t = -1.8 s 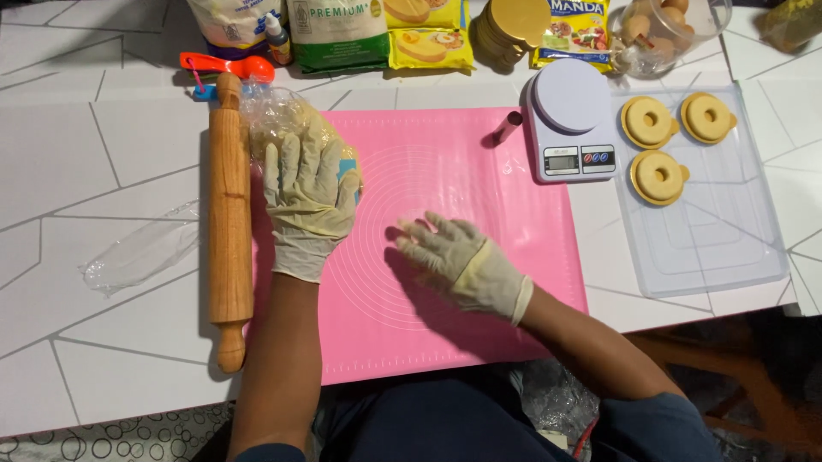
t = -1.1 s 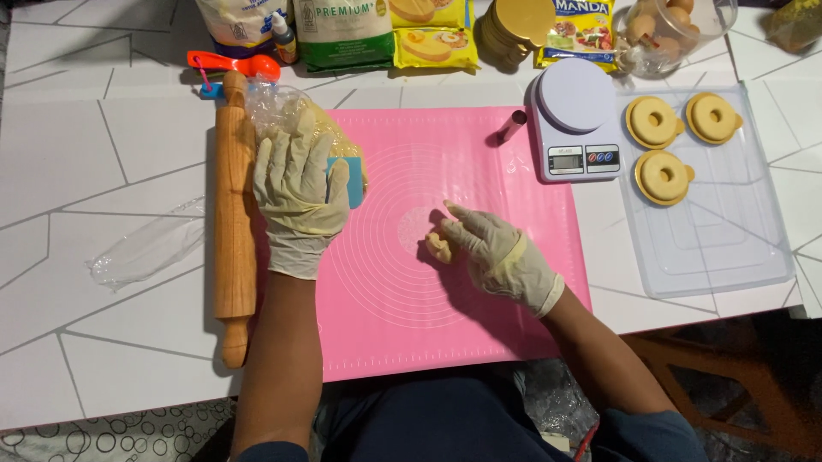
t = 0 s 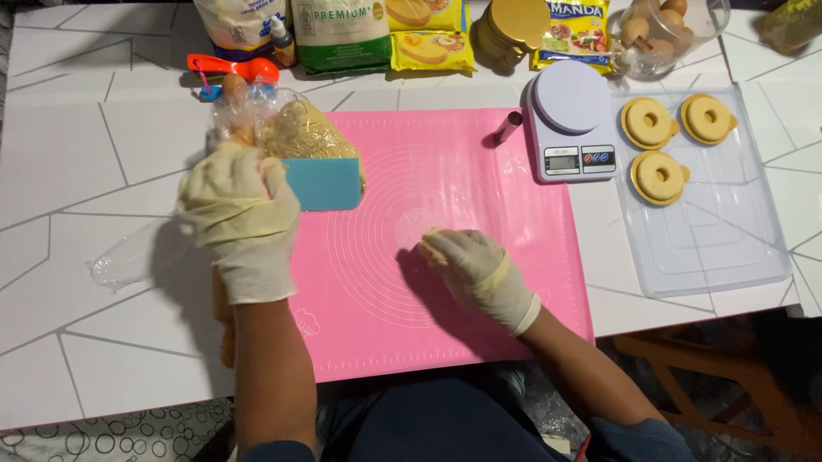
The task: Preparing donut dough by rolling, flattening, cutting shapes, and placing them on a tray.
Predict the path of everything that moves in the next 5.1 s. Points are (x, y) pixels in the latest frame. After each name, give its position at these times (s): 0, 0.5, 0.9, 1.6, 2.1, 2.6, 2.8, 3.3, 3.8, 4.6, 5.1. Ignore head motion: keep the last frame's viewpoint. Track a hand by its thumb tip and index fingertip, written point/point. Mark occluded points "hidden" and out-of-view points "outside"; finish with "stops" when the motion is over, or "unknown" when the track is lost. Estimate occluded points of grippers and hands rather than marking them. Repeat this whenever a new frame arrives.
wooden rolling pin: (230, 218) (226, 214) (142, 182) (436, 247) (439, 246) (437, 262) (438, 271) (442, 287) (442, 287) (447, 318) (446, 291)
left hand: (285, 168)/(258, 157) (257, 229)/(217, 243) (250, 243)/(210, 240) (414, 287)/(401, 236) (432, 272)/(408, 236) (412, 256)/(387, 256) (413, 274)/(395, 256) (417, 299)/(411, 257) (402, 272)/(390, 226) (422, 338)/(399, 266) (415, 293)/(393, 232)
right hand: (425, 255)/(423, 230) (421, 282)/(416, 242) (438, 276)/(443, 220) (520, 243)/(525, 218) (501, 231)/(507, 207) (501, 260)/(497, 224) (502, 277)/(500, 237) (500, 301)/(511, 263) (488, 252)/(493, 223) (497, 313)/(505, 261) (493, 304)/(501, 245)

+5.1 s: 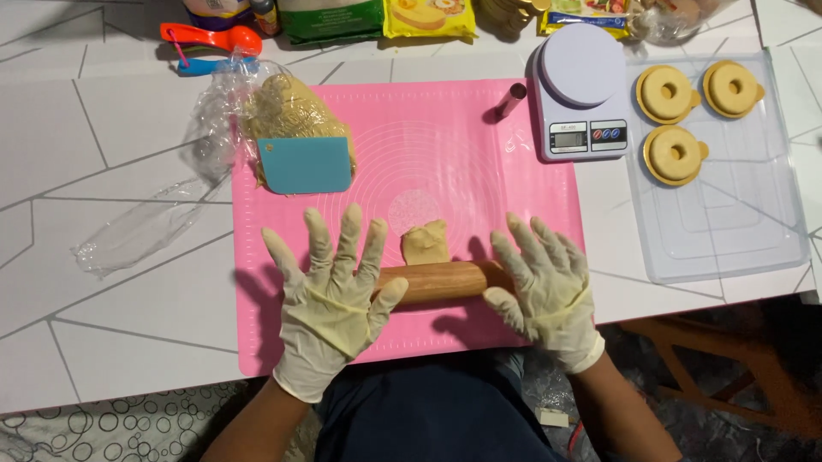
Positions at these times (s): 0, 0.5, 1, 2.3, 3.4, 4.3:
wooden rolling pin: (434, 282) (431, 254) (432, 241) stops
left hand: (404, 282)/(378, 220) (390, 219)/(371, 155) (368, 187)/(362, 124) (381, 210)/(371, 161) (384, 208)/(375, 161) (415, 245)/(400, 183)
right hand: (485, 293)/(495, 232) (465, 239)/(474, 177) (468, 206)/(473, 169) (445, 278)/(436, 244) (435, 275)/(434, 246) (455, 283)/(464, 212)

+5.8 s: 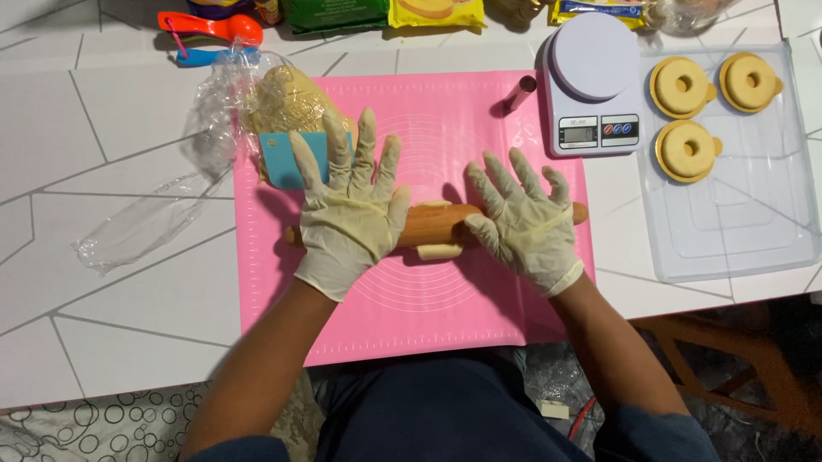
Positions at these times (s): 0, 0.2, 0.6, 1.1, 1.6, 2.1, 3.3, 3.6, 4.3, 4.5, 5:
wooden rolling pin: (437, 225) (440, 243) (446, 279) (445, 259) (443, 224) (449, 296) (445, 206) (446, 243) (451, 276) (449, 245) (443, 197)
small piece of dough: (438, 243) (436, 229) (443, 277) (440, 247) (444, 236) (448, 296) (447, 210) (444, 229) (449, 275) (445, 230) (444, 199)
left hand: (406, 192)/(398, 130) (408, 229)/(399, 174) (413, 294)/(403, 242) (422, 273)/(408, 208) (424, 207)/(402, 145) (425, 385)/(407, 285) (411, 161)/(399, 93) (419, 237)/(404, 180) (433, 322)/(414, 257) (438, 268)/(414, 194) (415, 149)/(405, 89)
right hand: (468, 221)/(472, 163) (472, 248)/(477, 197) (485, 310)/(487, 263) (479, 267)/(487, 203) (472, 207)/(482, 146) (495, 355)/(504, 274) (471, 167)/(475, 111) (474, 243)/(486, 179) (487, 314)/(495, 241) (472, 250)/(478, 181) (470, 157)/(471, 113)

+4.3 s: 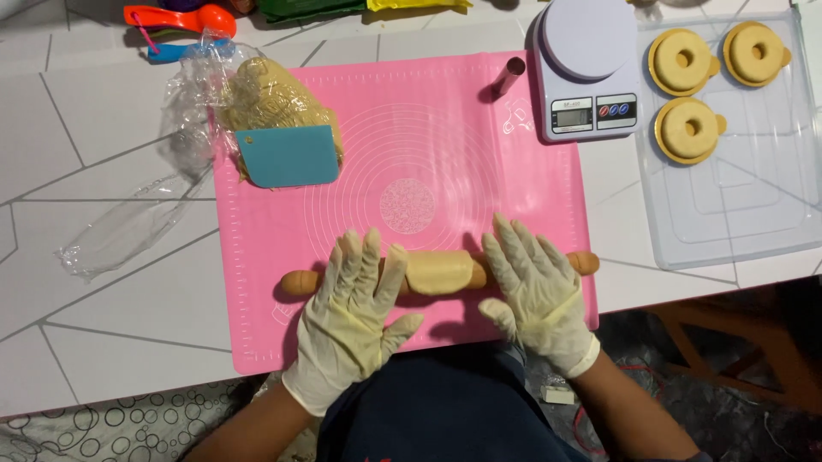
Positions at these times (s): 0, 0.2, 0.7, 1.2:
wooden rolling pin: (439, 273) (437, 240) (432, 191) (435, 220)
small piece of dough: (438, 272) (433, 226) (433, 192) (436, 229)
left hand: (423, 321)/(399, 255) (427, 265)/(398, 190) (399, 141)/(385, 78) (411, 204)/(390, 140)
right hand: (478, 312)/(485, 235) (462, 245)/(466, 172) (459, 147)/(460, 100) (463, 209)/(473, 150)

